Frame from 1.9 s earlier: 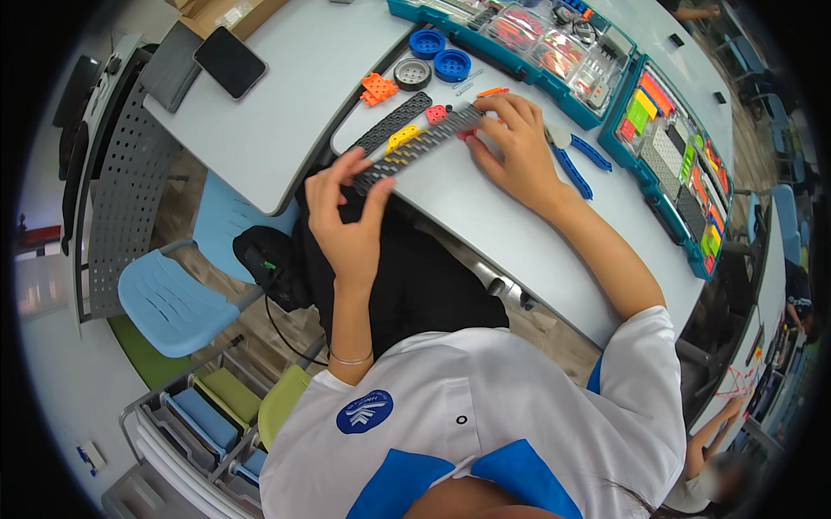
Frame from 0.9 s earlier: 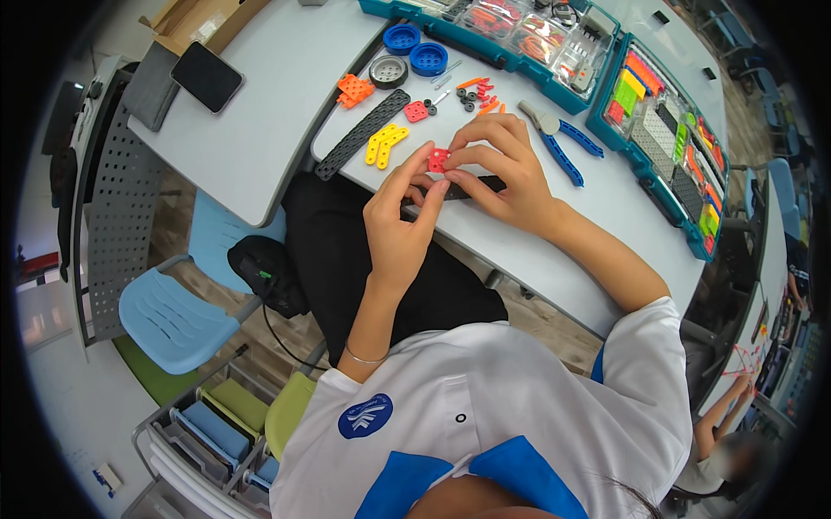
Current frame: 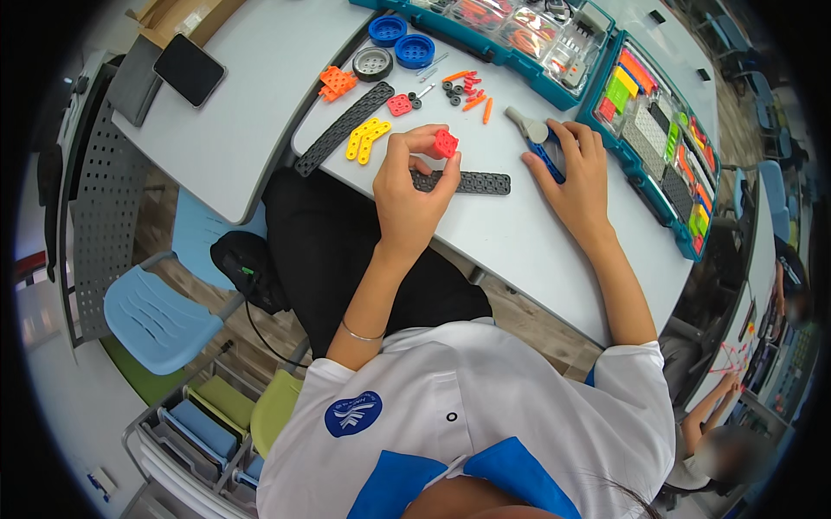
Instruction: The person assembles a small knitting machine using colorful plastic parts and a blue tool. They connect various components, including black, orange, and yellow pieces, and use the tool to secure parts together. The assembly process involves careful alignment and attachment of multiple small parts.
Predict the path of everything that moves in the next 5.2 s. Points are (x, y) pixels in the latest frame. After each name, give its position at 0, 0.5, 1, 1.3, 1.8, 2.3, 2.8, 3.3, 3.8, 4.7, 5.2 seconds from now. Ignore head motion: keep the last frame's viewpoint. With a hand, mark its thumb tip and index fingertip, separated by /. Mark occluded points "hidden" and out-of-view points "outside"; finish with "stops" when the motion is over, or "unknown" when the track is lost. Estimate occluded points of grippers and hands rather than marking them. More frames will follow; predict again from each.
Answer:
red square block: (444, 144) (458, 148) (465, 161) (454, 159) (333, 132) (410, 111) (399, 104) stops
blue-handled gray pliers: (540, 138) (515, 170) (513, 181) (509, 189) (527, 160) (524, 152) (528, 151) (515, 168) (532, 134) stops
small red pin: hidden (465, 153) (472, 144) (477, 139) (483, 132) (477, 122) (482, 121) hidden hidden hidden hidden
left hand: (456, 157)/(435, 141) (462, 162)/(452, 133) (472, 175)/(465, 138) (464, 172)/(460, 142) (343, 138)/(346, 112) (412, 124)/(407, 108) (413, 119)/(407, 97) (468, 151)/(475, 140) (456, 87)/(457, 77) (399, 117)/(383, 92) (403, 115)/(384, 103)
right hand: (530, 159)/(551, 123) (512, 189)/(520, 144) (511, 199)/(515, 154) (504, 213)/(510, 170) (519, 182)/(525, 149) (516, 173)/(524, 138) (518, 174)/(526, 138) (508, 191)/(514, 149) (520, 158)/(532, 119) (522, 159)/(530, 122) (521, 160)/(528, 124)

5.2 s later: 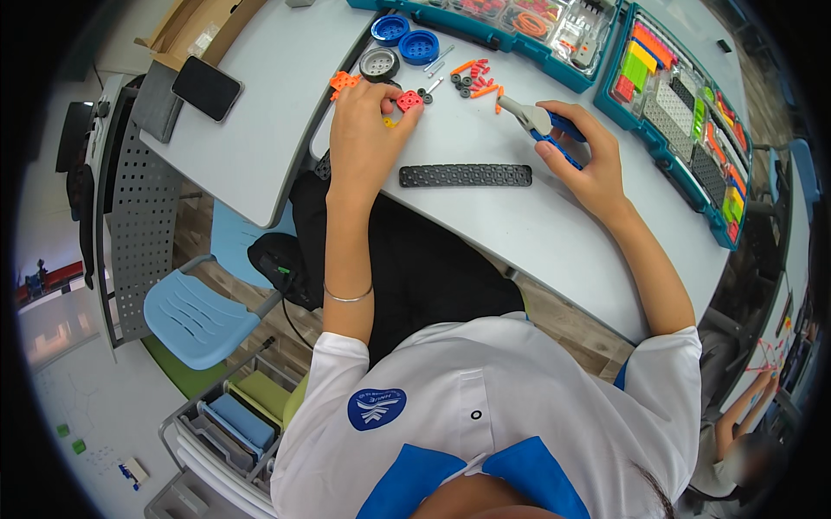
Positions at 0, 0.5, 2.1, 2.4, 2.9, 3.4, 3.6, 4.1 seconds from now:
long black perforated strip: (323, 167) (323, 167) (323, 167) (323, 167) (323, 167) (323, 167) (351, 129) (471, 179)
blue-handled gray pliers: (543, 125) (541, 125) (531, 132) (532, 129) (534, 127) (537, 127) (538, 126) (564, 102)
blue wheel hub: (418, 47) (418, 47) (383, 24) (392, 25) stops
left hand: (416, 111)/(397, 102) (415, 113)/(398, 94) (407, 47)/(365, 17) (393, 52)/(355, 31) (369, 62)/(347, 55) (349, 155)/(329, 142) (345, 157)/(326, 147) (446, 200)/(439, 169)
right hand: (537, 148)/(542, 110) (535, 149)/(540, 111) (525, 155)/(531, 116) (527, 152)/(533, 113) (529, 151)/(534, 114) (531, 152)/(535, 113) (531, 151)/(535, 111) (560, 118)/(562, 96)

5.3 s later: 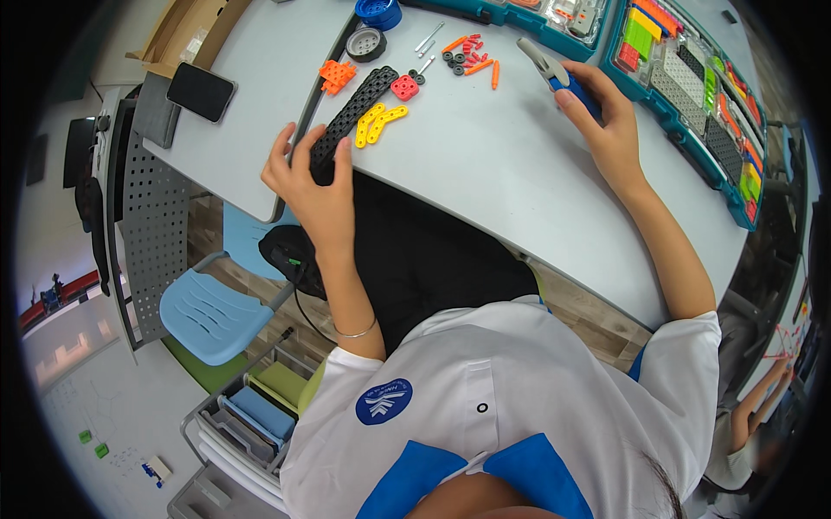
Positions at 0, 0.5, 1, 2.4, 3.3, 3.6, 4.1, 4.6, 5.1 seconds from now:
yellow angled beam: (366, 119) (388, 118) (407, 115) (413, 128) (407, 138) (400, 137) (372, 127) stops
yellow angled beam: (380, 121) (400, 126) (417, 135) (417, 135) (409, 143) (401, 140) hidden hidden hidden
left hand: (353, 141)/(331, 132) (390, 147)/(378, 137) (416, 152)/(405, 129) (408, 145)/(396, 126) (403, 158)/(392, 142) (397, 154)/(385, 144) (373, 149)/(355, 136) (340, 147)/(319, 134) (340, 158)/(314, 140)

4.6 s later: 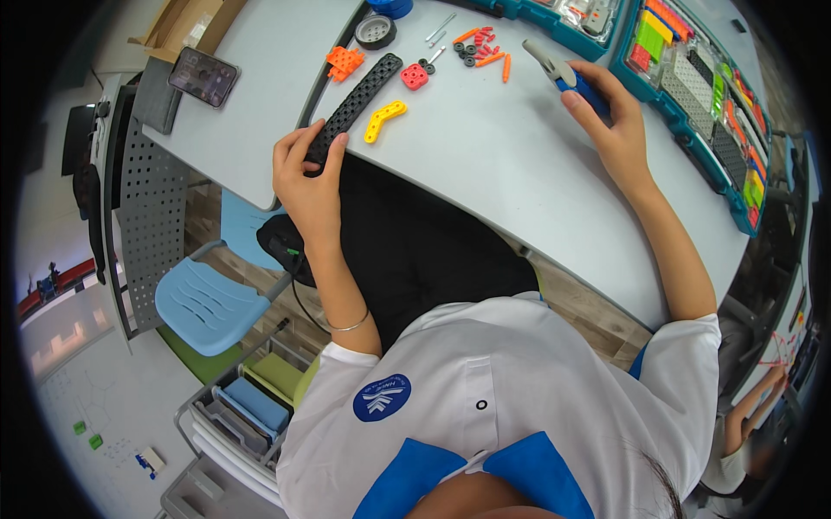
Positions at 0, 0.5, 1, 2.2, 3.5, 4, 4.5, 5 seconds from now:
long black perforated strip: (351, 108) (351, 108) (349, 102) (360, 93) stops
left hand: (344, 136)/(322, 122) (343, 147)/(318, 128) (340, 139)/(320, 125) (334, 72)/(311, 35) (298, 182)/(273, 175) (311, 180)/(287, 173) (323, 168)/(300, 157) (521, 291)/(526, 260)
right hand: (563, 99)/(565, 71) (561, 99)/(566, 72) (560, 98)/(565, 72) (556, 103)/(562, 71) (568, 91)/(570, 59) (570, 85)/(572, 52) (566, 83)/(568, 49) (478, 138)/(469, 113)

